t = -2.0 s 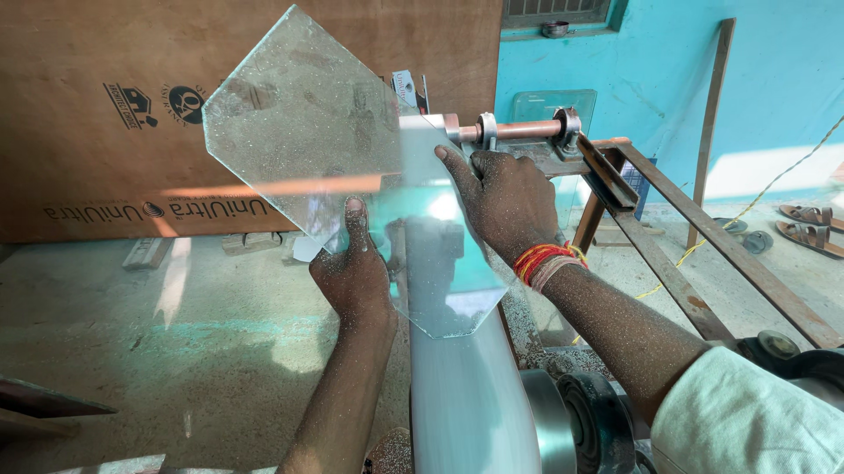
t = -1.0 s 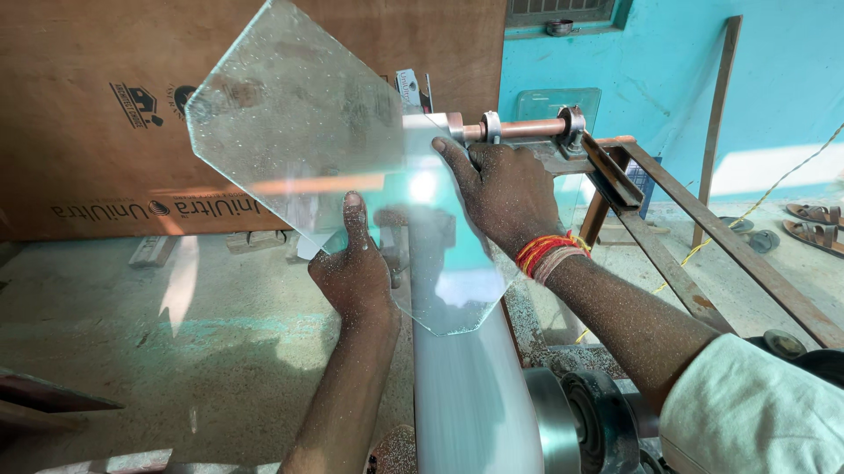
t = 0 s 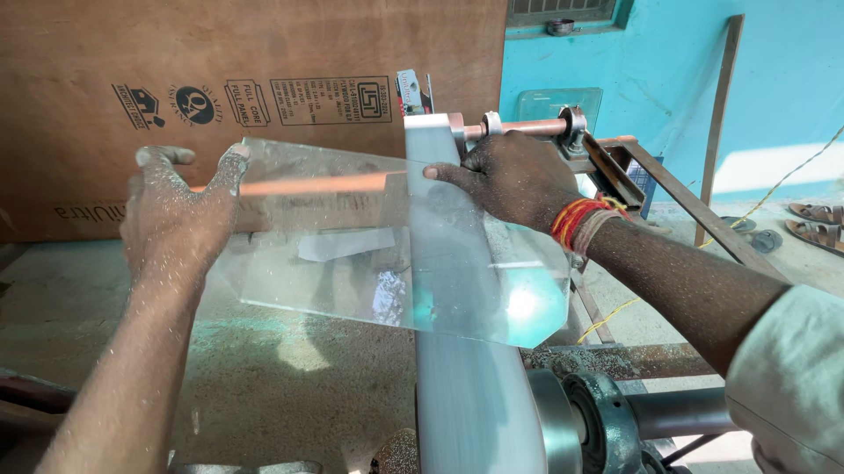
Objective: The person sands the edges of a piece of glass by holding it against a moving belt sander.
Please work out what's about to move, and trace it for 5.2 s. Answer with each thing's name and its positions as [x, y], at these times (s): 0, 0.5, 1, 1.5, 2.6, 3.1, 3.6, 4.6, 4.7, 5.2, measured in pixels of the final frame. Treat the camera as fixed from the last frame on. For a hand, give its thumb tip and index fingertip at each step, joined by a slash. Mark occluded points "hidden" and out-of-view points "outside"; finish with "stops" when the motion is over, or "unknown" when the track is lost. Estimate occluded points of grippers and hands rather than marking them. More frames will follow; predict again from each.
clear glass pane with cut corners: [396, 240] [391, 254] [368, 246] [354, 260] [354, 262] [382, 259] [413, 252] [478, 246] [485, 245] [522, 249]
left hand: [245, 169]/[185, 162] [264, 191]/[247, 176] [255, 178]/[228, 173] [250, 200]/[215, 193] [248, 213]/[211, 202] [287, 204]/[246, 194] [316, 201]/[279, 192] [375, 197]/[341, 183] [384, 197]/[351, 181] [420, 197]/[386, 178]
right hand: [431, 177]/[466, 190] [429, 180]/[482, 198] [424, 162]/[477, 192] [400, 182]/[458, 202] [384, 191]/[433, 198] [414, 186]/[465, 203] [438, 184]/[482, 192] [504, 179]/[547, 194] [511, 178]/[558, 196] [552, 174]/[594, 197]

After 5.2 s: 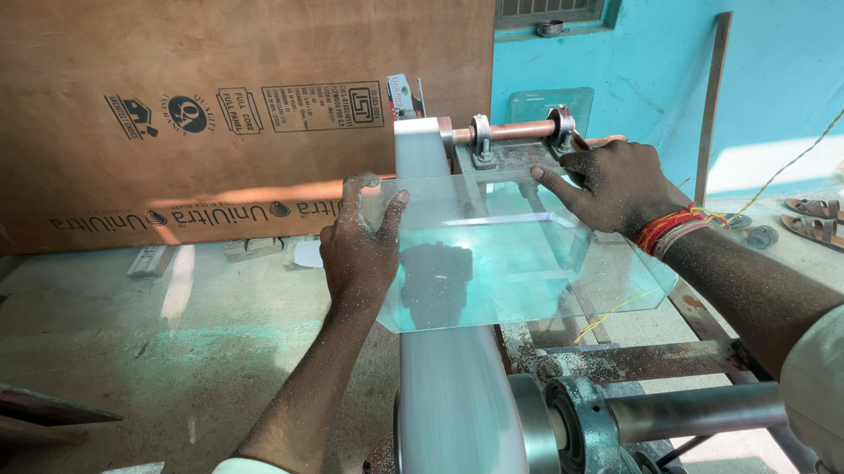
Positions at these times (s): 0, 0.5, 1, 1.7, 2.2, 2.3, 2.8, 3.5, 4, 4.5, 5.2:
clear glass pane with cut corners: [512, 250] [529, 251] [532, 247] [510, 246] [465, 245] [450, 247] [413, 249] [365, 253] [335, 262] [328, 277] [391, 276]
left hand: [407, 200]/[374, 182] [418, 200]/[384, 180] [421, 199]/[387, 180] [398, 201]/[365, 187] [353, 199]/[322, 186] [344, 201]/[313, 187] [302, 203]/[268, 188] [243, 210]/[203, 192] [209, 223]/[171, 197] [222, 236]/[191, 220] [288, 230]/[251, 219]
right hand: [540, 174]/[583, 196] [552, 175]/[598, 192] [556, 172]/[595, 185] [533, 174]/[587, 194] [489, 176]/[543, 196] [478, 176]/[530, 189] [439, 175]/[489, 176] [392, 179]/[449, 197] [363, 189]/[420, 198] [361, 196]/[414, 210] [413, 201]/[463, 216]

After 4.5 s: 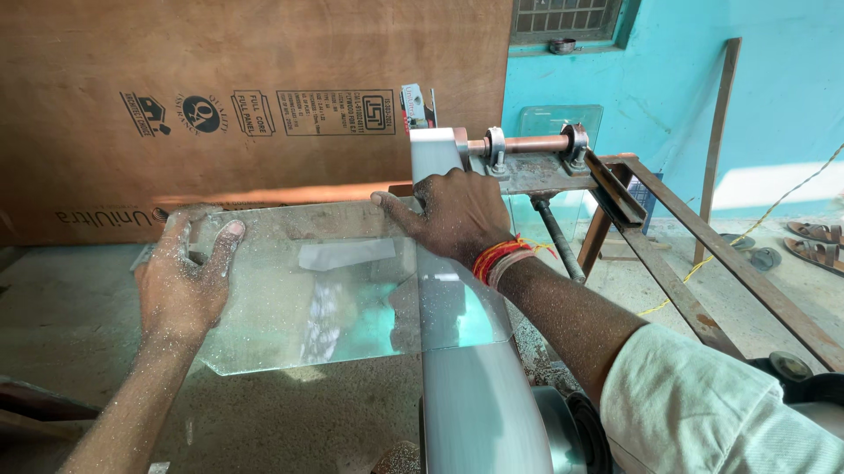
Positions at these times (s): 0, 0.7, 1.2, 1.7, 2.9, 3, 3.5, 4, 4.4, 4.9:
clear glass pane with cut corners: [343, 280] [404, 282] [466, 277] [537, 276] [444, 256] [424, 259] [337, 282] [338, 292] [353, 289] [419, 280]
left hand: [241, 235]/[210, 219] [305, 232]/[268, 220] [365, 227]/[332, 208] [427, 220]/[395, 201] [325, 221]/[288, 197] [305, 228]/[266, 205] [213, 254]/[168, 231] [213, 256]/[178, 245] [244, 249]/[209, 235] [317, 233]/[284, 214]
right hand: [380, 202]/[430, 218] [430, 209]/[477, 226] [485, 206]/[536, 235] [547, 208]/[594, 225] [473, 186]/[525, 194] [451, 188]/[497, 186] [365, 208]/[428, 208] [355, 211]/[403, 217] [378, 210]/[430, 223] [440, 209]/[490, 231]

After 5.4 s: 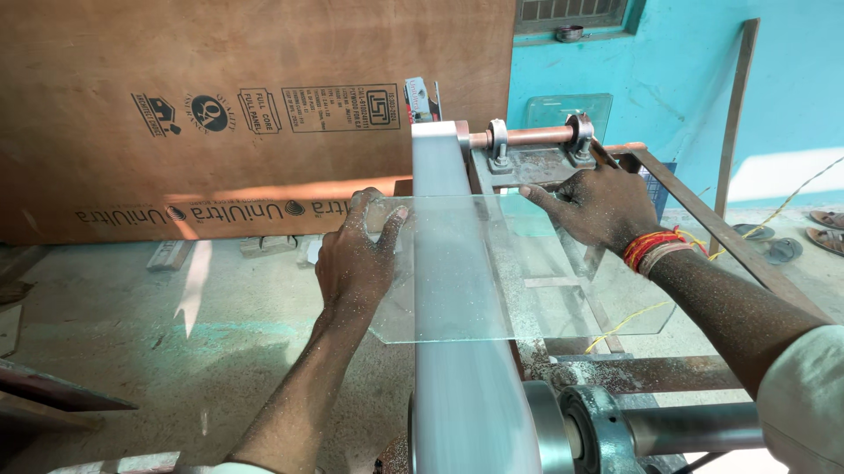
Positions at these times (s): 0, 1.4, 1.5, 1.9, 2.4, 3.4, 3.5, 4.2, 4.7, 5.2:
clear glass pane with cut corners: [514, 266] [494, 158] [460, 131] [505, 188] [531, 217] [509, 203] [510, 200] [508, 201] [511, 188] [525, 164]
left hand: [404, 218]/[377, 198] [431, 116]/[360, 169] [395, 120]/[353, 186] [438, 167]/[402, 212] [499, 212]/[429, 195] [482, 197]/[420, 211] [484, 197]/[419, 216] [481, 196]/[421, 211] [483, 189]/[415, 198] [487, 182]/[413, 180]
right hand: [523, 197]/[558, 210] [489, 26]/outside [534, 1]/outside [553, 146]/[540, 160] [581, 193]/[573, 203] [529, 235]/[533, 243] [533, 234]/[534, 238] [530, 233]/[533, 236] [535, 229]/[534, 233] [536, 221]/[531, 220]

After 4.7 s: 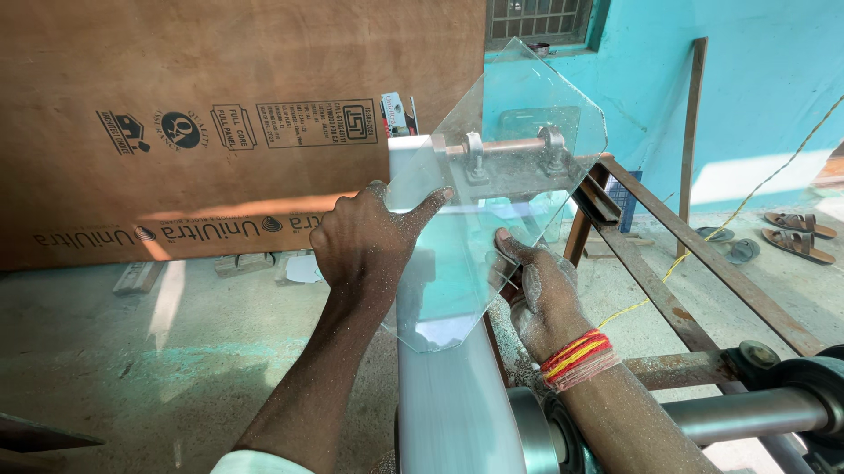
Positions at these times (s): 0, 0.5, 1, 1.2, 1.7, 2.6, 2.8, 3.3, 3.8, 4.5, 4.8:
clear glass pane with cut corners: [480, 200] [492, 177] [498, 165] [500, 165] [469, 231] [470, 233] [473, 213] [491, 171] [465, 224] [421, 211] [417, 217]
left hand: [452, 202]/[386, 212] [455, 195]/[383, 194] [454, 196]/[378, 179] [457, 196]/[388, 193] [444, 221]/[386, 243] [445, 223]/[386, 245] [447, 209]/[384, 236] [451, 192]/[381, 182] [428, 219]/[375, 252] [376, 217]/[379, 243] [373, 226]/[366, 245]
right hand: [505, 239]/[504, 243] [504, 232]/[500, 231] [505, 228]/[501, 230] [508, 229]/[502, 232] [500, 248]/[497, 246] [499, 252]/[496, 256] [503, 237]/[498, 237] [505, 224]/[501, 232] [496, 235]/[492, 238] [453, 206]/[467, 242] [446, 217]/[459, 244]

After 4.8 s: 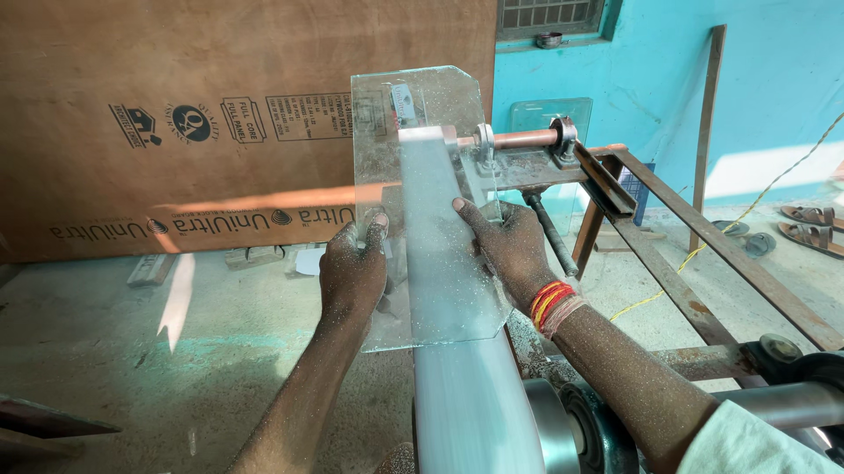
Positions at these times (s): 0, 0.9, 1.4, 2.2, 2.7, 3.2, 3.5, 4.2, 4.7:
clear glass pane with cut corners: [427, 209] [416, 190] [412, 184] [413, 179] [445, 181] [456, 185] stops
left hand: [383, 219]/[375, 238] [372, 213]/[366, 220] [367, 211]/[363, 222] [367, 211]/[368, 226] [395, 210]/[395, 223] [408, 211]/[412, 228] [413, 213]/[417, 224] [415, 213]/[420, 236] [414, 214]/[419, 234]
right hand: [457, 209]/[470, 238] [451, 200]/[464, 234] [452, 198]/[462, 230] [455, 199]/[472, 236] [482, 196]/[496, 229] [491, 197]/[508, 234] [498, 197]/[513, 234] [505, 196]/[522, 237] [505, 198]/[526, 234]

